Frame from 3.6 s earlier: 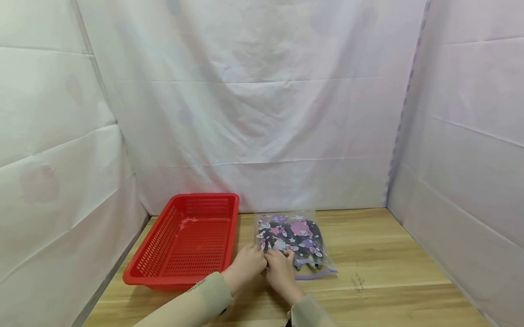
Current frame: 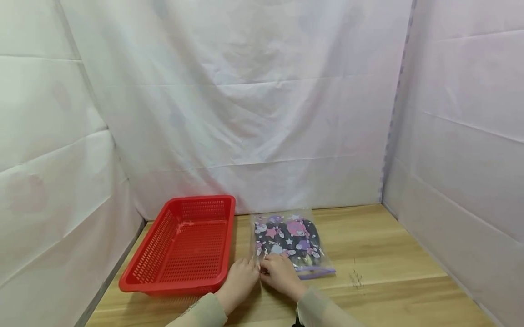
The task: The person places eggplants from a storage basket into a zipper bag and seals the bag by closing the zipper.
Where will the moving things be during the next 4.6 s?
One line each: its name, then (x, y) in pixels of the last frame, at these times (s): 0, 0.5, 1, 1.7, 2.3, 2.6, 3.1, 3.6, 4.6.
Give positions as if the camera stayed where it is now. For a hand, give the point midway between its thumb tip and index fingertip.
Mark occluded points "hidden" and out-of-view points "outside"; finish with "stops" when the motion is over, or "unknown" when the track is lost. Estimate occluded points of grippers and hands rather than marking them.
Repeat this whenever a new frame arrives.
right hand: (261, 278) (262, 277) (264, 272) (265, 272) (265, 272) (266, 272) (269, 273) (272, 273) (275, 273)

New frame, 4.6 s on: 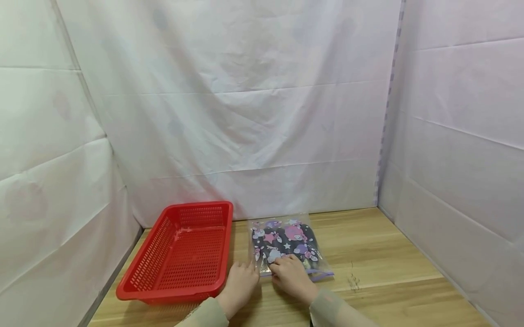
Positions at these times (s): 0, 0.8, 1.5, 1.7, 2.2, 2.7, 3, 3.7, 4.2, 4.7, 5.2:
right hand: (274, 277) (275, 277) (277, 276) (278, 276) (280, 276) (281, 277) (281, 277) (283, 277) stops

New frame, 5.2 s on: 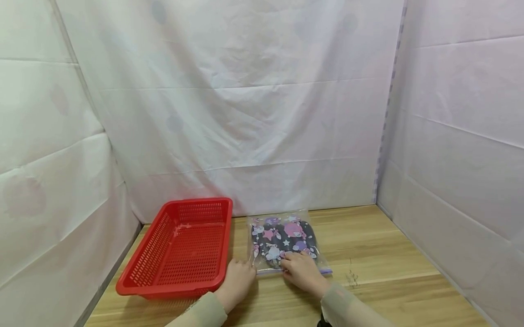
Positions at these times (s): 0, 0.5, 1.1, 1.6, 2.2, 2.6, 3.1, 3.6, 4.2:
right hand: (285, 274) (288, 274) (290, 275) (290, 275) (294, 275) (295, 275) (297, 276) stops

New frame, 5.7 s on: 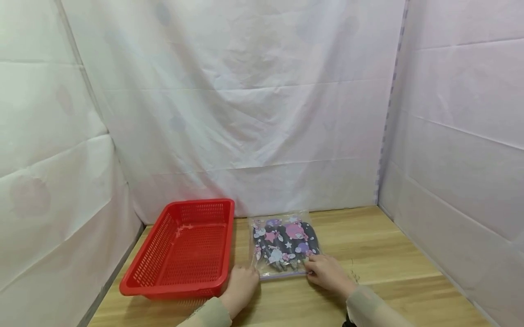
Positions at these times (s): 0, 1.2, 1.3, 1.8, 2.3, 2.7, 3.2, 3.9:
right hand: (311, 277) (313, 277) (314, 277) (316, 277) (318, 276) (321, 275) (323, 275) unknown

